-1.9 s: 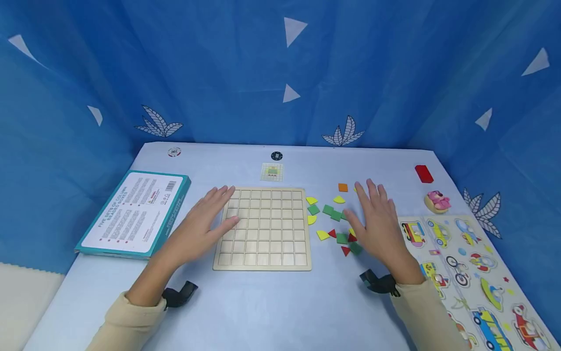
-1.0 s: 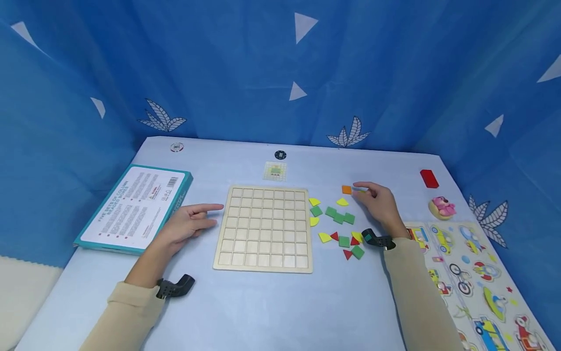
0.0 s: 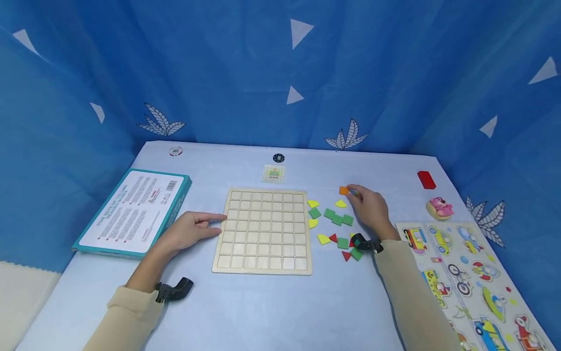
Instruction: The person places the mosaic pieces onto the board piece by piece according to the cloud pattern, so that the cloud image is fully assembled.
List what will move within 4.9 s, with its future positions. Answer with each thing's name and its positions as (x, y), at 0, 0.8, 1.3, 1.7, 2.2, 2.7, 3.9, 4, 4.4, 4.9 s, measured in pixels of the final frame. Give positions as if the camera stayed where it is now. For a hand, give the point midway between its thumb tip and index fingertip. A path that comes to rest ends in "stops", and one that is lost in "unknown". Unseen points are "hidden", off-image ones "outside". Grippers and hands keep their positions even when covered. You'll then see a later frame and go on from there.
orange square tile: (344, 190) (321, 192) (275, 198) (270, 205) stops
right hand: (349, 192) (324, 194) (277, 200) (271, 205) (269, 205) (285, 203) (362, 201) (361, 200) (358, 196) (355, 198)

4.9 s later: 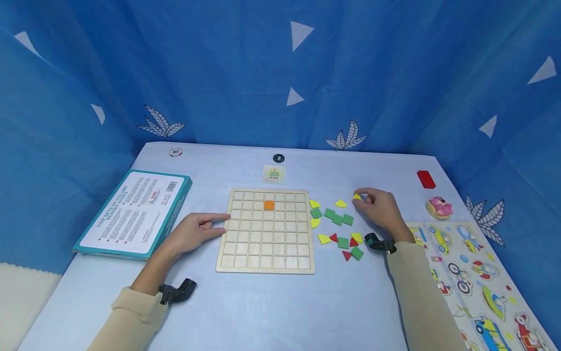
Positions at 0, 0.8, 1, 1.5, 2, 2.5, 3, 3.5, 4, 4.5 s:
yellow quarter-circle tile: (357, 197) (293, 202) (283, 203) (279, 205) stops
right hand: (355, 198) (289, 204) (278, 205) (273, 206) (278, 205) (311, 194) (347, 202) (340, 206) stops

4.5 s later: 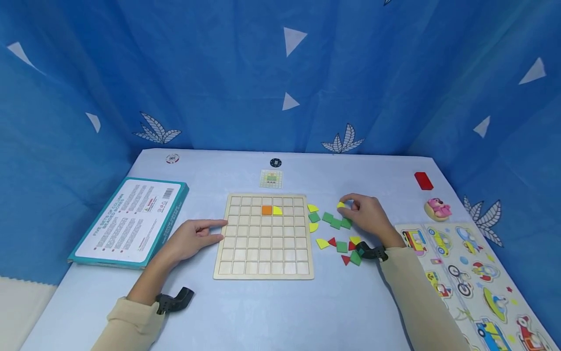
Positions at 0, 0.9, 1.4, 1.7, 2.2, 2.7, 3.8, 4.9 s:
yellow quarter-circle tile: (341, 206) (311, 213) (288, 219) stops
right hand: (341, 207) (307, 216) (283, 223) (283, 222) (299, 212) (339, 239) (322, 251) (322, 248)

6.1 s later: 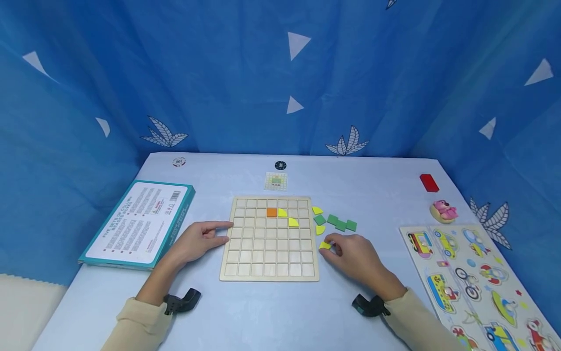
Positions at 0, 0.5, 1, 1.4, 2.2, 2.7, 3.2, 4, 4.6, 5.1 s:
yellow quarter-circle tile: (324, 246) (299, 235) (293, 233) stops
yellow quarter-circle tile: hidden (361, 243) (361, 243) (361, 243) (361, 243) (361, 243) (361, 242) (364, 240) (362, 240) (310, 223)
right hand: (323, 250) (298, 240) (291, 236) (291, 236) (345, 235) (367, 244) (366, 246) (364, 244) (364, 244) (310, 227)

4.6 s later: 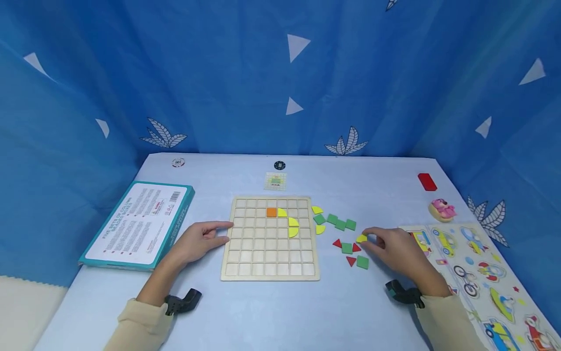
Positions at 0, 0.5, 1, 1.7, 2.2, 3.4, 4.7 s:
yellow quarter-circle tile: (362, 239) (309, 222) (265, 211) stops
right hand: (364, 243) (310, 226) (264, 214) (267, 206) (316, 213) (324, 236) (320, 234)

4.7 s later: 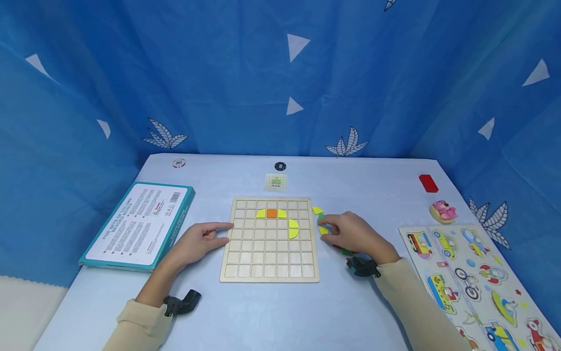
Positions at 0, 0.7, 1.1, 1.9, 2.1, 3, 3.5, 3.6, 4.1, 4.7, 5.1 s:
yellow quarter-circle tile: (323, 230) (325, 232) (325, 234) (271, 222) (257, 220) (249, 223) stops
right hand: (320, 235) (325, 239) (326, 238) (274, 225) (258, 225) (249, 225) (286, 206) (300, 203) (320, 208) (321, 208) (327, 202)

